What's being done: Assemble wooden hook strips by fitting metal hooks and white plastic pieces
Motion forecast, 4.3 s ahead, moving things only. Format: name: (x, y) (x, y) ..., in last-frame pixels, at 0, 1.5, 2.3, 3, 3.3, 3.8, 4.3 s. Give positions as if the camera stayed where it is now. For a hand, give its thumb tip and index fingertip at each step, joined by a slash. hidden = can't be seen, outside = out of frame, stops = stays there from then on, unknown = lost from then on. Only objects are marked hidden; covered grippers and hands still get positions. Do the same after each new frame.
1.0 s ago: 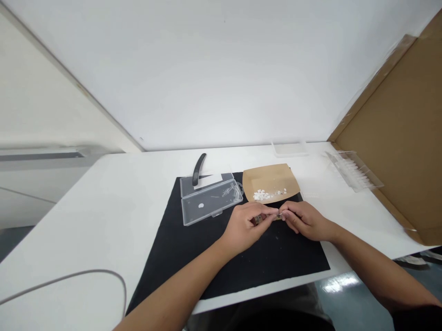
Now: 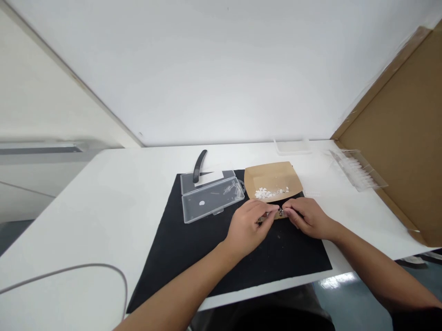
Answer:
right hand: (286, 211)/(286, 217) (280, 221)/(285, 220) (280, 214)/(287, 219) stops

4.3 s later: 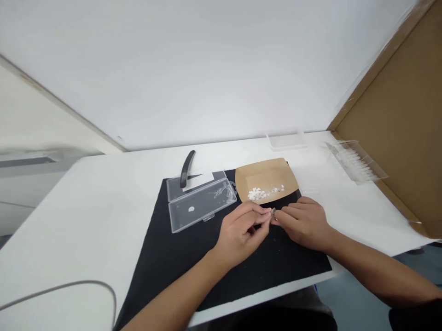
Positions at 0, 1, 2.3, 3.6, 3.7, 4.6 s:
small metal hook: (274, 213) (273, 215) (274, 211) (274, 212) (274, 212) (277, 223)
left hand: (268, 218)/(271, 221) (267, 217)/(269, 218) (268, 212)/(270, 211) (269, 216)/(271, 218) (268, 217)/(270, 220) (272, 224)/(270, 232)
right hand: (275, 216)/(285, 223) (277, 220)/(277, 221) (279, 214)/(279, 218) (274, 214)/(278, 216) (275, 213)/(278, 217) (277, 218)/(278, 222)

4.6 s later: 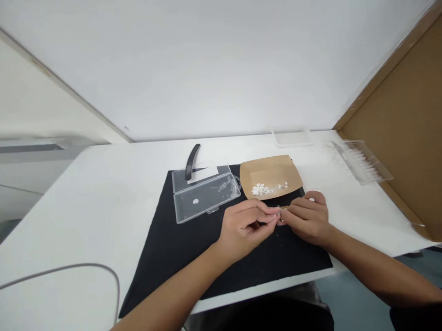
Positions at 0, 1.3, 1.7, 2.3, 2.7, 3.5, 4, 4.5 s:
left hand: (276, 218)/(275, 226) (277, 219)/(276, 213) (279, 220)/(285, 219) (278, 220)/(283, 216) (277, 217)/(280, 215) (272, 215)/(278, 213) (275, 219)/(279, 218) (274, 222)/(275, 228)
right hand: (281, 213)/(281, 218) (280, 218)/(279, 217) (283, 216)/(281, 218) (280, 216)/(280, 217) (282, 214)/(280, 213) (279, 221)/(276, 204) (281, 226)/(277, 217) (279, 227)/(277, 222)

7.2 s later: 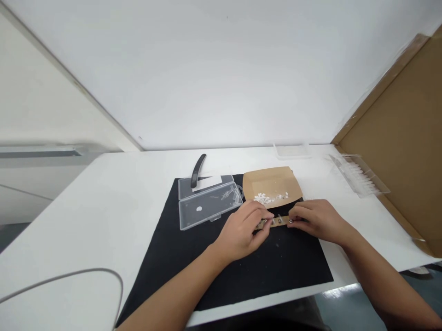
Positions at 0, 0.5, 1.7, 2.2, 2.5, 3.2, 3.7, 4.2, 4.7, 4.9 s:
left hand: (269, 222)/(275, 218) (269, 223)/(274, 222) (270, 223)/(271, 225) (270, 223)/(269, 223) (269, 223)/(269, 224) (268, 223)/(268, 224) (268, 223)/(266, 224) stops
right hand: (290, 223)/(293, 221) (290, 223)/(290, 218) (293, 222)/(288, 213) (291, 228)/(287, 211) (291, 227)/(290, 214) (292, 222)/(288, 213) (292, 222)/(287, 214) (292, 225)/(288, 217) stops

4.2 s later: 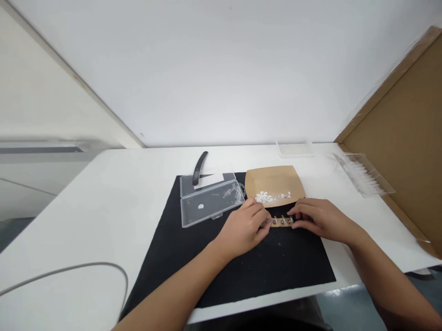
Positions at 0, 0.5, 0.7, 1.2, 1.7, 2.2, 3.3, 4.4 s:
left hand: (269, 220)/(266, 224) (267, 220)/(267, 223) (267, 220)/(267, 224) (267, 220)/(265, 226) (267, 220)/(266, 225) (269, 225)/(270, 222) (266, 226)/(274, 221) (268, 224)/(274, 217)

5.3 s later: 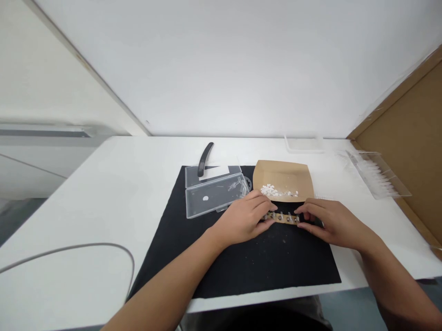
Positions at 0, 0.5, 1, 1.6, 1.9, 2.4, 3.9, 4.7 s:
left hand: (274, 220)/(276, 211) (273, 220)/(274, 216) (272, 219)/(273, 216) (274, 219)/(275, 217) (275, 218)/(274, 215) (274, 217)/(274, 214) (274, 219)/(276, 219) (275, 219)/(272, 220)

